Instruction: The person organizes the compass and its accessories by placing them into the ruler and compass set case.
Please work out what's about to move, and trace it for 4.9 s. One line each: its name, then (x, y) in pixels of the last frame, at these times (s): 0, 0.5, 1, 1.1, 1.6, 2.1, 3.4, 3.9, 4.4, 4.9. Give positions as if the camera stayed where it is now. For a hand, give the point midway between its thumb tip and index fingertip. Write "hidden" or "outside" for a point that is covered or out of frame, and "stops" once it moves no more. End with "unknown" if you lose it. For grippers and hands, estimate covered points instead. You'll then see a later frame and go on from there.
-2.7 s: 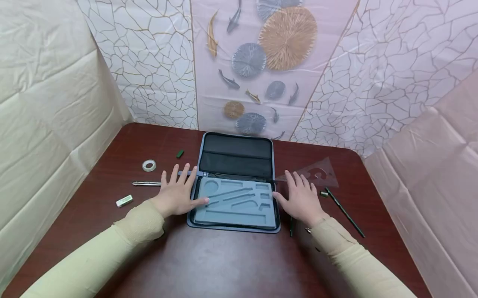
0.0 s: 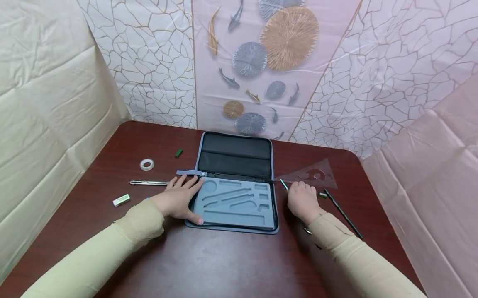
dark green pencil: (287, 188) (265, 184) (219, 207) (217, 211) (220, 218) (228, 219) (231, 221) stops
right hand: (297, 191) (272, 189) (230, 208) (226, 211) (225, 215) (238, 217) (244, 221) (245, 220) (245, 219) (281, 200)

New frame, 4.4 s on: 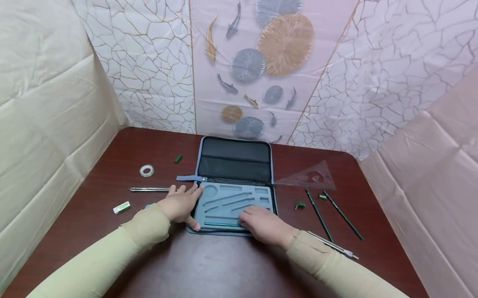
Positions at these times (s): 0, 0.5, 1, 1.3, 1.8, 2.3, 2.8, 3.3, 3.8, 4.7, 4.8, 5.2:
small green angled compass attachment: (300, 204) (299, 204) (299, 204) (299, 204) (299, 205) (300, 206) (287, 204) (267, 206) (263, 209) stops
right hand: (246, 223) (281, 202) (302, 200) (305, 202) (303, 205) (305, 205) (291, 206) (272, 207) (268, 209) stops

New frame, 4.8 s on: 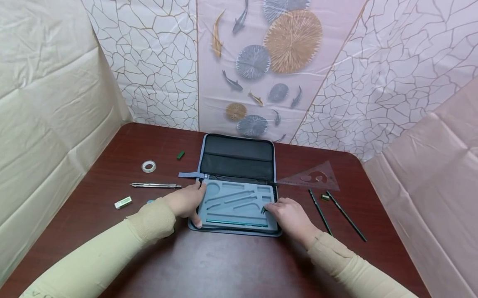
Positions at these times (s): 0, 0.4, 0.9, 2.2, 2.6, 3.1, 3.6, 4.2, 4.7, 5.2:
small green pencil sharpener: (326, 197) (326, 197) (326, 197) (326, 197) (325, 196) (325, 197) (325, 197) (325, 195) (308, 190) (284, 196)
right hand: (272, 207) (272, 209) (273, 209) (330, 197) (330, 198) (329, 198) (328, 198) (330, 196) (313, 192) (288, 198)

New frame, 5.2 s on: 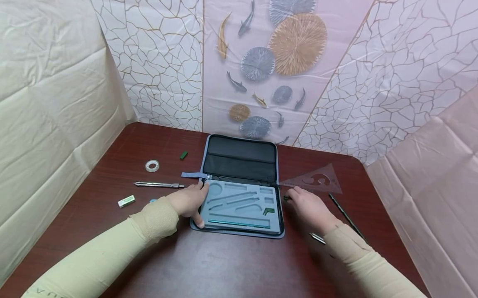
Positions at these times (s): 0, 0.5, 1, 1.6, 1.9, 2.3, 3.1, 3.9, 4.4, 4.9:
small green pencil sharpener: (287, 198) (276, 199) (268, 200) stops
right hand: (291, 199) (280, 200) (274, 200) (272, 200) (273, 199) (275, 200) (292, 197) (324, 207) (328, 213) (328, 214)

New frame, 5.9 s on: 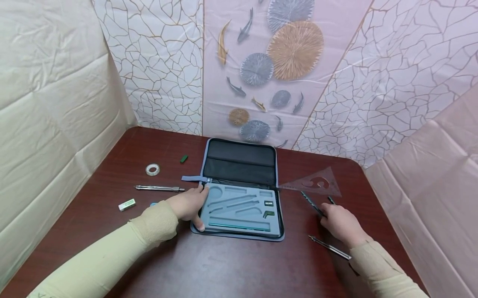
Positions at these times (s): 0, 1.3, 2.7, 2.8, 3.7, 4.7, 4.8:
dark green pencil: (320, 213) (255, 218) (237, 223) stops
right hand: (326, 217) (261, 217) (247, 222) (247, 222) (246, 222) (277, 213) (284, 210)

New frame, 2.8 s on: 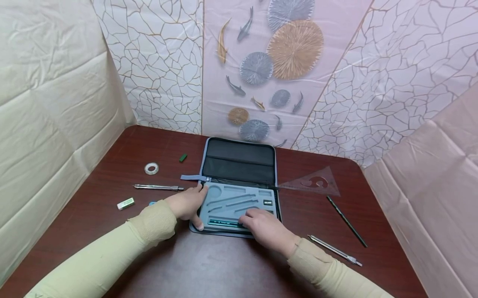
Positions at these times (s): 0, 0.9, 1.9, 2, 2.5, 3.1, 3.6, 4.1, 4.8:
right hand: (247, 221) (245, 222) (276, 212) (283, 209) (322, 205) (342, 215) (345, 218) stops

